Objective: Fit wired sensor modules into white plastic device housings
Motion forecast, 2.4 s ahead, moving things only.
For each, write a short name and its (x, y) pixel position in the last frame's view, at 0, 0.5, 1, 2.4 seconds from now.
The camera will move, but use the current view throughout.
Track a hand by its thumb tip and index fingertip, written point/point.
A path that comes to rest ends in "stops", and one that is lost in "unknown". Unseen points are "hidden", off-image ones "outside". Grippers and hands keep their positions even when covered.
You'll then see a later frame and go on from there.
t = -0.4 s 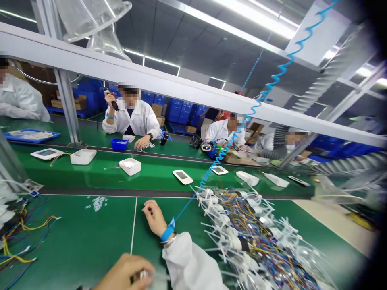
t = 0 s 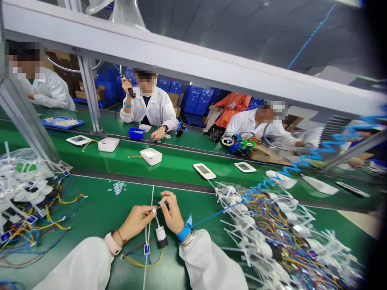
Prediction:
right hand: (163, 203)/(160, 205) (156, 207)/(154, 210) (155, 206)/(155, 210) (158, 203)/(158, 207)

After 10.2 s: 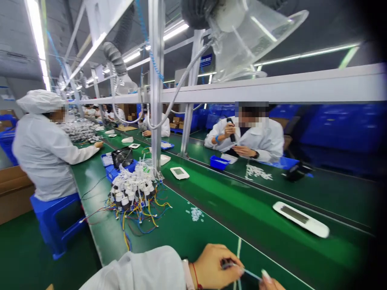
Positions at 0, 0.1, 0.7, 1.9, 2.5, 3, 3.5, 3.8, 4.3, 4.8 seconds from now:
left hand: (241, 274)/(245, 271) (240, 274)/(245, 273) (243, 275)/(247, 280) (245, 278)/(249, 283) stops

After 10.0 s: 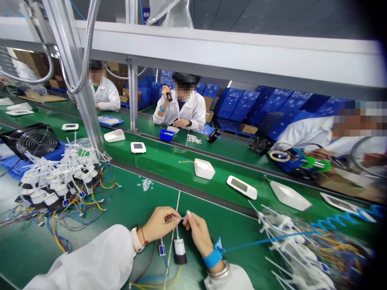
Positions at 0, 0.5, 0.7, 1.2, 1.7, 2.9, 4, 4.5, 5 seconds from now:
white and black cylindrical module with tubes and wires: (180, 250) (180, 250) (179, 251) (180, 249) (179, 251) (180, 251) (172, 249) (161, 222) (164, 227)
white plastic device housing: (114, 135) (114, 135) (114, 135) (114, 135) (114, 135) (114, 135) (114, 135) (114, 135) (148, 150)
left hand: (178, 219)/(181, 222) (178, 219)/(181, 222) (178, 219)/(180, 222) (178, 219)/(180, 222) (178, 219)/(181, 222) (178, 219)/(180, 222) (170, 222)/(174, 221) (163, 211)/(167, 207) (165, 212)/(169, 205)
right hand: (187, 211)/(184, 226) (188, 211)/(183, 226) (188, 211)/(184, 226) (187, 212)/(183, 226) (186, 212)/(183, 226) (184, 213)/(183, 226) (183, 190)/(183, 188) (150, 157)/(150, 153) (165, 157)/(168, 155)

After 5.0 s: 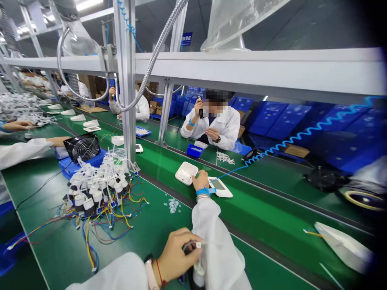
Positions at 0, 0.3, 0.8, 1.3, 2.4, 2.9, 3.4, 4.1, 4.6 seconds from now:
white and black cylindrical module with tubes and wires: (199, 275) (198, 278) outside outside (216, 239) (212, 239) (209, 239) (217, 240) (217, 240)
white plastic device housing: (186, 173) (191, 177) (225, 256) outside (219, 266) stops
left hand: (199, 252)/(204, 244) (197, 248)/(201, 245) (197, 286)/(193, 274) outside (208, 238)/(210, 236) (207, 250)/(209, 237) (206, 254)/(209, 237) (204, 250)/(208, 237) (204, 250)/(207, 238)
right hand: (194, 176)/(197, 174) (199, 184)/(199, 180) (238, 270)/(242, 250) outside/(196, 285) (221, 250)/(222, 245) (209, 243)/(205, 244) (205, 243)/(204, 248) (228, 255)/(232, 253) (227, 258)/(225, 255)

